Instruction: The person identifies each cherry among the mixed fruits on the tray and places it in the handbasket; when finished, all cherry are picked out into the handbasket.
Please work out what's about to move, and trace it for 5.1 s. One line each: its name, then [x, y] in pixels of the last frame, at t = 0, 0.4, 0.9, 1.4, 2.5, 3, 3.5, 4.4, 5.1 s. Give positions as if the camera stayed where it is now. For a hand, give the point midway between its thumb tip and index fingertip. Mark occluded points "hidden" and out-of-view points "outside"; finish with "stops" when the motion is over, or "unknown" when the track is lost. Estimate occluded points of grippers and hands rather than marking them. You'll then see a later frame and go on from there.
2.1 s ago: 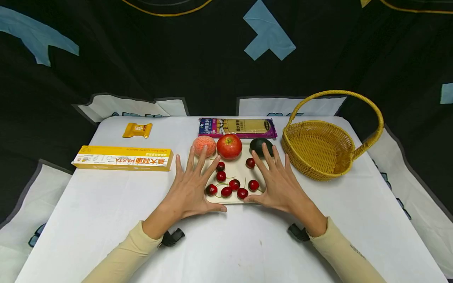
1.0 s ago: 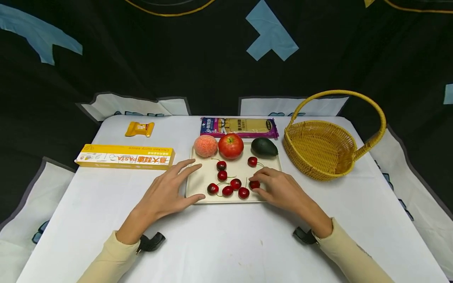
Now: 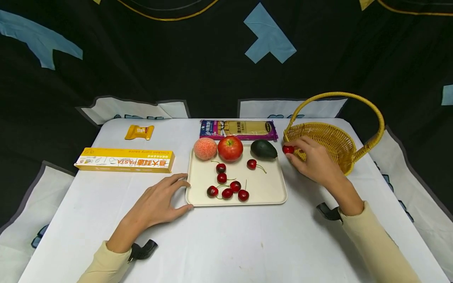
red cherry: [288, 149] [300, 143] stops
red cherry: [251, 164] [251, 164] [251, 164] [251, 164] [251, 164] [251, 165] [251, 168] [260, 160] [306, 139]
right hand: [280, 152] [293, 144] [292, 143] [293, 142] [254, 161] [245, 167] [245, 170] [254, 162] [301, 141]

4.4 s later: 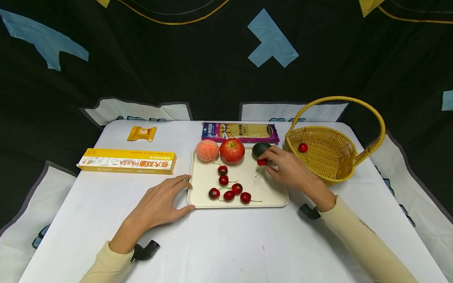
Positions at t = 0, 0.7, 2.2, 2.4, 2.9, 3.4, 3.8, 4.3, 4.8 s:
red cherry: [262, 162] [308, 142] [313, 148] stops
red cherry: [245, 198] [245, 198] [245, 198] [245, 198] [245, 198] [245, 198] [249, 198] [273, 167] [308, 149]
right hand: [256, 164] [302, 144] [298, 147] [288, 150] [258, 178] [240, 198] [243, 200] [265, 171] [297, 151]

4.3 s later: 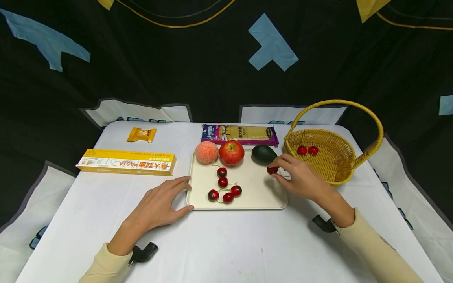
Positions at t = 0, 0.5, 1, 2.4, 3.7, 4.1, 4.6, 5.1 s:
red cherry: [273, 169] [307, 151] [318, 148] hidden [319, 152] stops
red cherry: [236, 191] [236, 191] [236, 191] [236, 191] [236, 191] [242, 187] [264, 169] [298, 152]
right hand: [265, 173] [297, 154] [310, 149] [293, 150] [232, 192] [236, 189] [259, 170] [292, 154]

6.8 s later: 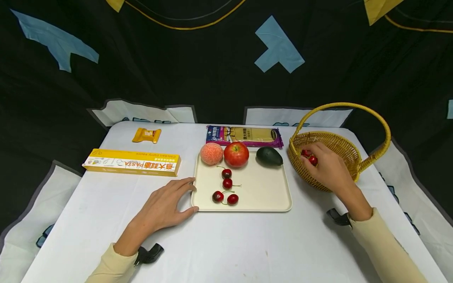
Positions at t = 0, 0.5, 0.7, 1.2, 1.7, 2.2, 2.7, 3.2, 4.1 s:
red cherry: [233, 200] [233, 200] [233, 200] [233, 200] [234, 200] [264, 171] [301, 155] [319, 152] hidden
right hand: [294, 155] [262, 172] [250, 182] [229, 198] [228, 202] [256, 174] [292, 156] [312, 153] [311, 153]

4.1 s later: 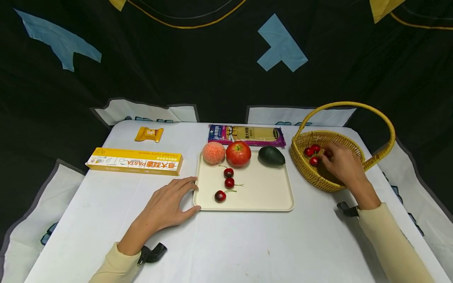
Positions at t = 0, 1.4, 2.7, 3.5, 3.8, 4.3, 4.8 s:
red cherry: [229, 183] [229, 183] [253, 164] [306, 143] [305, 150] [304, 153] [304, 154]
right hand: [314, 153] [229, 180] [245, 166] [297, 144] [297, 150] [296, 152] [286, 143]

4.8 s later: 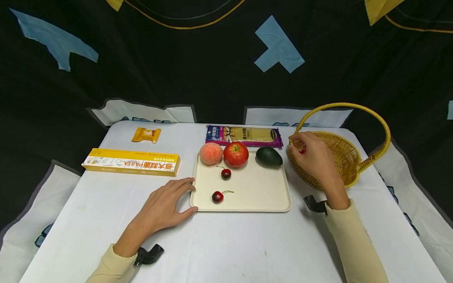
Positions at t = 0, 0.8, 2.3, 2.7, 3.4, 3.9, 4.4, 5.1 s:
dark red cherry: [226, 174] [226, 174] [253, 164] [285, 157] [310, 159] [309, 161] [312, 161] [313, 161]
right hand: [283, 144] [226, 172] [246, 167] [277, 159] [304, 159] [302, 161] [300, 162] [284, 155]

